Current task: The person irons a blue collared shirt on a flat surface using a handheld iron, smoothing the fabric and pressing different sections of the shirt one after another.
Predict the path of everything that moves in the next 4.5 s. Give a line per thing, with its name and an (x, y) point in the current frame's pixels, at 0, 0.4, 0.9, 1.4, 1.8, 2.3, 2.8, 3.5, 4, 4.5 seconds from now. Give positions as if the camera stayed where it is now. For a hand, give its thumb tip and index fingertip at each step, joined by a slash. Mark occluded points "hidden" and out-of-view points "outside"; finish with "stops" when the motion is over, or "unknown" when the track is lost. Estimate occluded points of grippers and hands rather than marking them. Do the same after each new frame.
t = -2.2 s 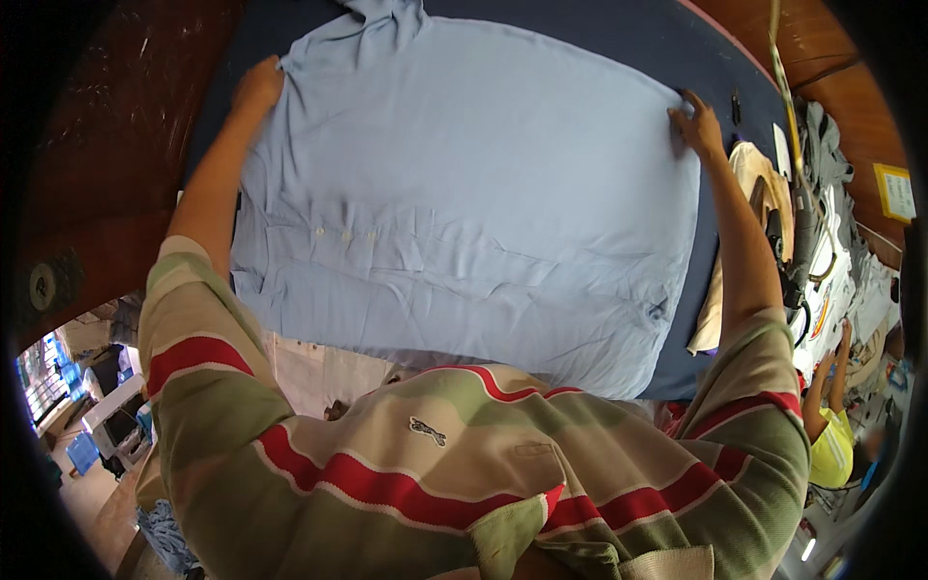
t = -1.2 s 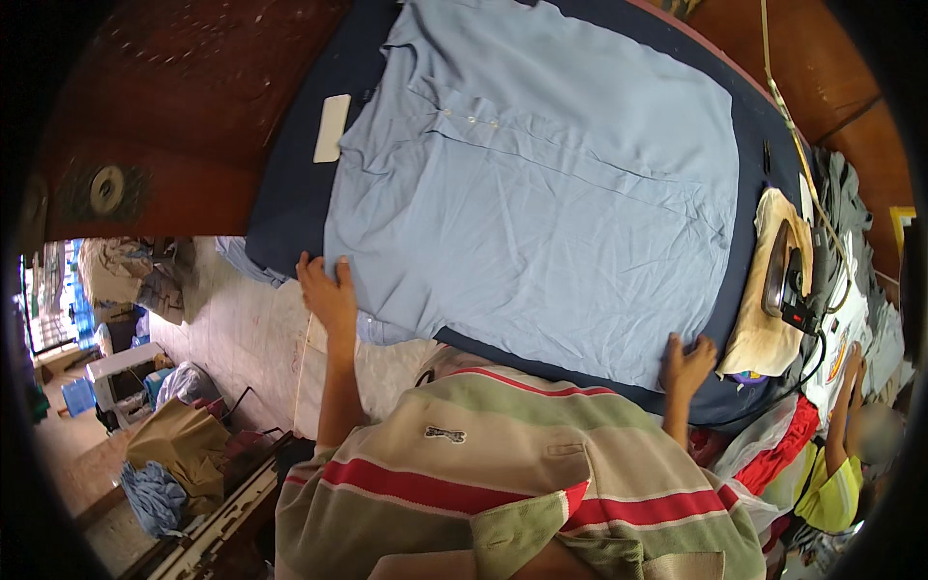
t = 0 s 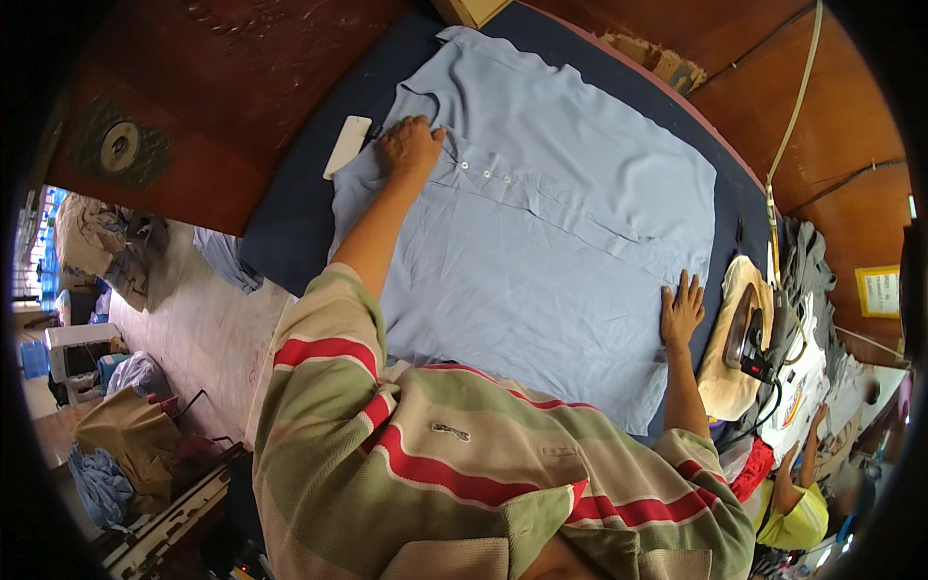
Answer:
light blue buttoned shirt: (534, 225) (536, 225) (531, 217) (542, 238) (527, 231) (509, 227) (490, 239) (462, 231) (454, 242) (466, 230)
black and silver steam iron: (750, 336) (750, 336) (750, 336) (753, 342) (708, 374) (419, 239) (376, 232) (357, 223) (346, 248) (395, 268)
left hand: (432, 128)/(421, 123) (415, 131)/(403, 121) (427, 143)/(421, 114) (343, 243)/(324, 232) (336, 197)/(322, 193) (352, 181)/(343, 178) (345, 194)/(336, 203) (333, 254)/(329, 264) (332, 267)/(324, 270) (326, 271)/(315, 273)
right hand: (664, 289)/(686, 272) (681, 280)/(698, 265) (689, 272)/(706, 254) (769, 297)/(775, 305) (717, 306)/(729, 286) (442, 202)/(488, 193) (366, 205)/(407, 187) (321, 208)/(352, 185) (325, 239)/(352, 206) (365, 247)/(391, 222)

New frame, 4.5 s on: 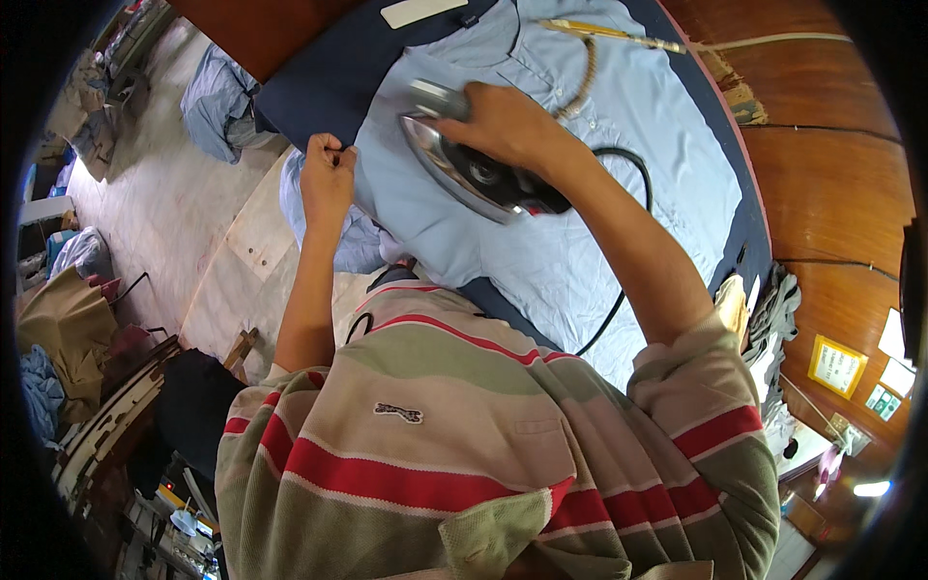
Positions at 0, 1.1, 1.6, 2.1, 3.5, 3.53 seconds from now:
black and silver steam iron: (478, 162) (498, 105) (494, 88) (480, 76) (510, 212) (517, 233)
left hand: (352, 150)/(338, 148) (400, 65)/(387, 61) (404, 57)/(394, 61) (402, 55)/(390, 59) (396, 174)/(378, 165) (409, 191)/(392, 178)
right hand: (439, 129)/(467, 115) (469, 53)/(509, 56) (471, 37)/(507, 49) (457, 28)/(489, 39) (494, 191)/(523, 177) (502, 205)/(530, 192)

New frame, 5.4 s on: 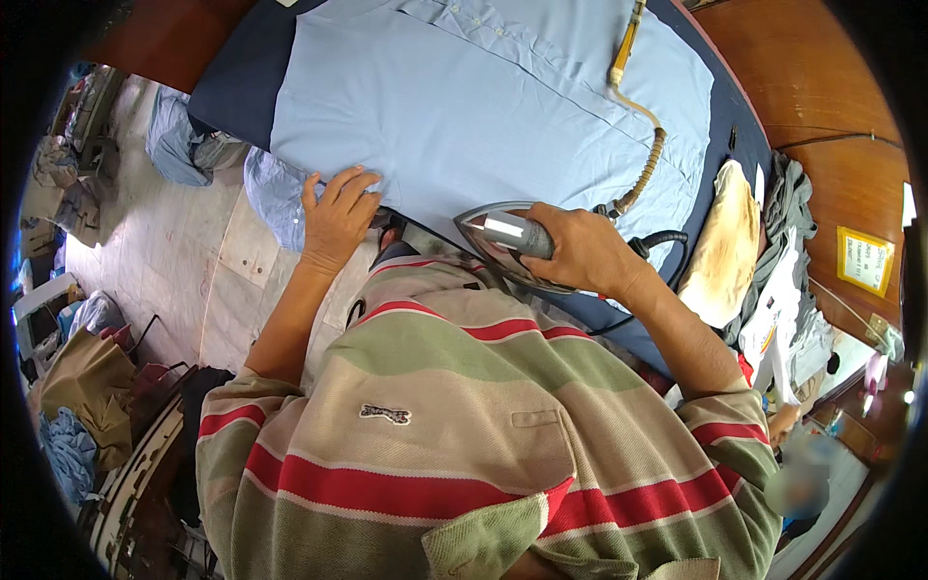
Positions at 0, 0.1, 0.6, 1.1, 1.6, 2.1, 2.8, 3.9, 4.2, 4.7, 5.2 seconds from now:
black and silver steam iron: (525, 246) (518, 243) (505, 76) (613, 151) (450, 49) (485, 67) (683, 213) (632, 153) (652, 176) (580, 202) (663, 223)
left hand: (375, 202)/(373, 198) (372, 203)/(370, 201) (405, 114)/(403, 101) (398, 42)/(399, 8) (374, 35)/outside (363, 36)/(368, 13) (400, 41)/(402, 9) (619, 302)/(633, 290) (619, 313)/(625, 308) (621, 320)/(625, 317) (623, 324)/(630, 319)
right hand: (521, 254)/(524, 221) (511, 250)/(519, 218) (480, 43)/(499, 30) (612, 113)/(623, 106) (424, 4)/outside (460, 21)/(482, 12) (698, 186)/(702, 173) (639, 127)/(638, 110) (663, 152)/(662, 130) (597, 206)/(596, 175) (678, 197)/(683, 181)

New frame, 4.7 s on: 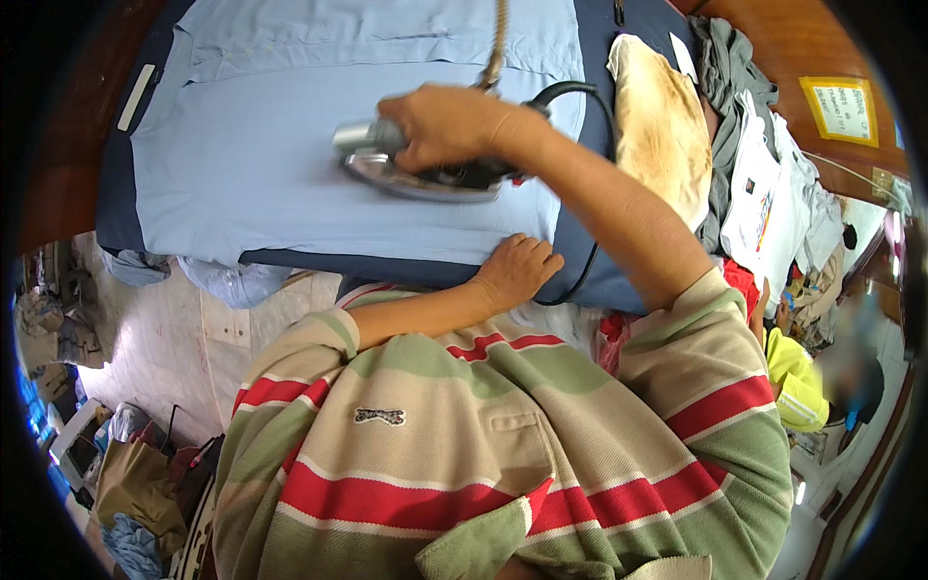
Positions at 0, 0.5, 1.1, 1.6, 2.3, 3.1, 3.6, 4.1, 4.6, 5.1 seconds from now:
light blue buttoned shirt: (362, 87) (357, 83) (362, 86) (364, 85) (377, 121) (382, 89) (380, 56) (378, 57) (359, 63) (359, 63)
black and silver steam iron: (425, 162) (552, 140) (562, 191) (584, 169) (666, 127) (674, 141) stops
left hand: (544, 271)/(547, 266) (545, 275)/(552, 267) (526, 288)/(533, 284) (534, 293)/(546, 290) (190, 33)/(177, 34) unknown
right hand: (404, 163)/(401, 129) (536, 100)/(546, 80) (567, 140)/(586, 129) (596, 124)/(606, 112) (651, 55)/(671, 37) outside (548, 184)/(564, 191) (556, 214)/(556, 207) (405, 144)/(408, 105) (498, 162)/(523, 128)

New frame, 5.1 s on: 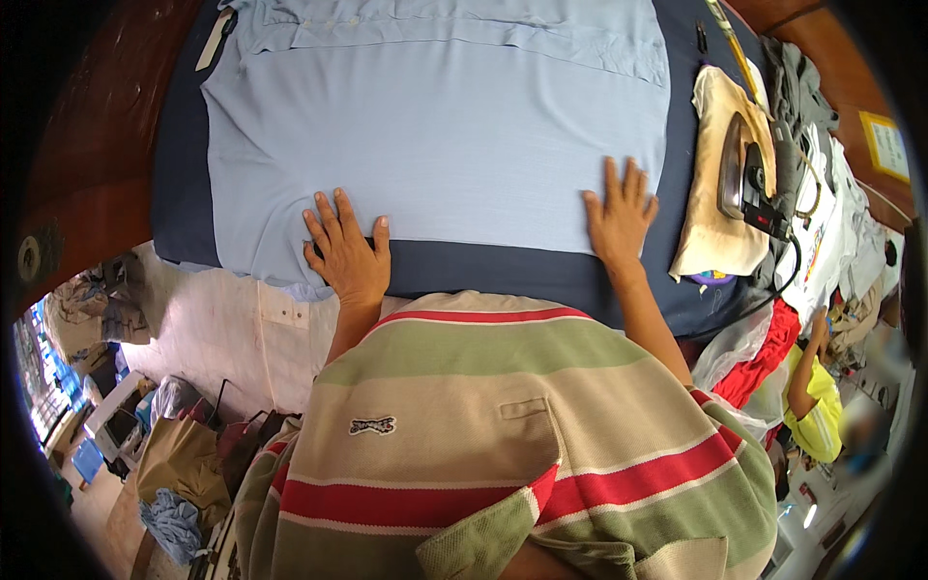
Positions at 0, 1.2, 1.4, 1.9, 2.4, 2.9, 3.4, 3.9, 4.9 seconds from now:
black and silver steam iron: (753, 178) (698, 149) (570, 122) (422, 228) (391, 145) (429, 94) (566, 104) (636, 210) (655, 139)
left hand: (380, 220)/(337, 191) (327, 244)/(308, 222) (320, 237)/(309, 218) (305, 239)/(305, 232) (231, 159)/(217, 168) (216, 160)/(209, 161) (573, 265)/(586, 223) (580, 289)/(594, 273) (599, 302)/(617, 271)
right hand: (585, 193)/(610, 159) (701, 124)/(710, 86) (555, 97)/(557, 55) (391, 253)/(384, 203) (330, 127)/(366, 88) (359, 65)/(408, 41) (532, 59)/(559, 42) (640, 166)/(661, 162) (648, 94)/(654, 75)

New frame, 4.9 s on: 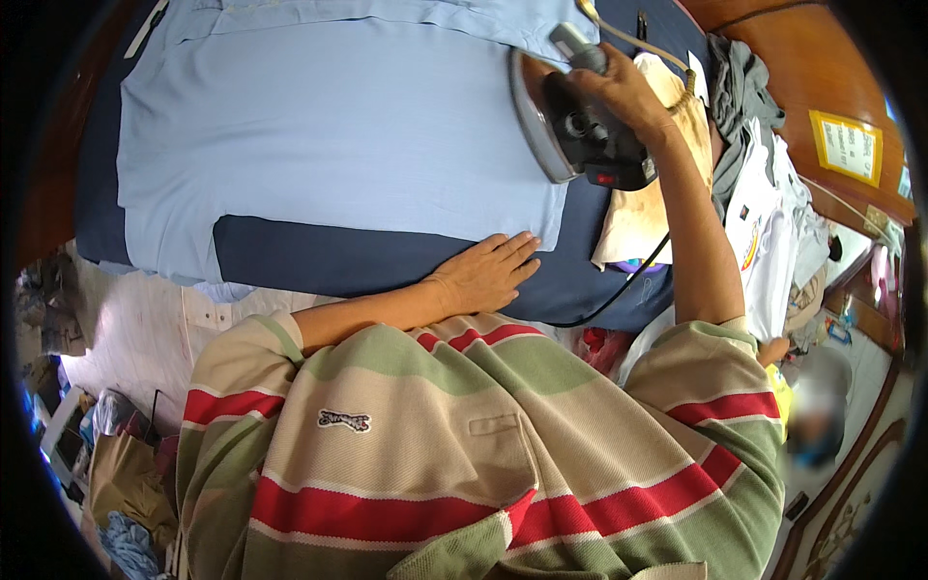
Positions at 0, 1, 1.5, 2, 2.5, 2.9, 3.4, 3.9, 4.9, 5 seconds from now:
light blue buttoned shirt: (348, 65) (348, 65) (348, 65) (348, 65) (333, 47) (312, 62) (288, 63) (335, 61) (359, 56) (359, 56)
black and silver steam iron: (577, 120) (415, 227) (545, 186) (572, 142) (544, 150) (427, 144) (210, 125) (333, 94) (699, 163) (699, 163)
left hand: (515, 293)/(534, 260) (520, 290)/(536, 261) (380, 188)/(362, 144) (380, 187)/(355, 148) (141, 165)/(131, 176) (125, 178)/(127, 190) (130, 120)/(124, 119) (202, 33)/(192, 27) outside outside
right hand: (570, 72)/(580, 55) (384, 233)/(372, 191) (531, 135)/(564, 121) (577, 102)/(588, 87) (546, 114)/(559, 91) (421, 116)/(439, 79) (203, 112)/(215, 76) (355, 80)/(365, 46) (625, 30)/(631, 31) outside

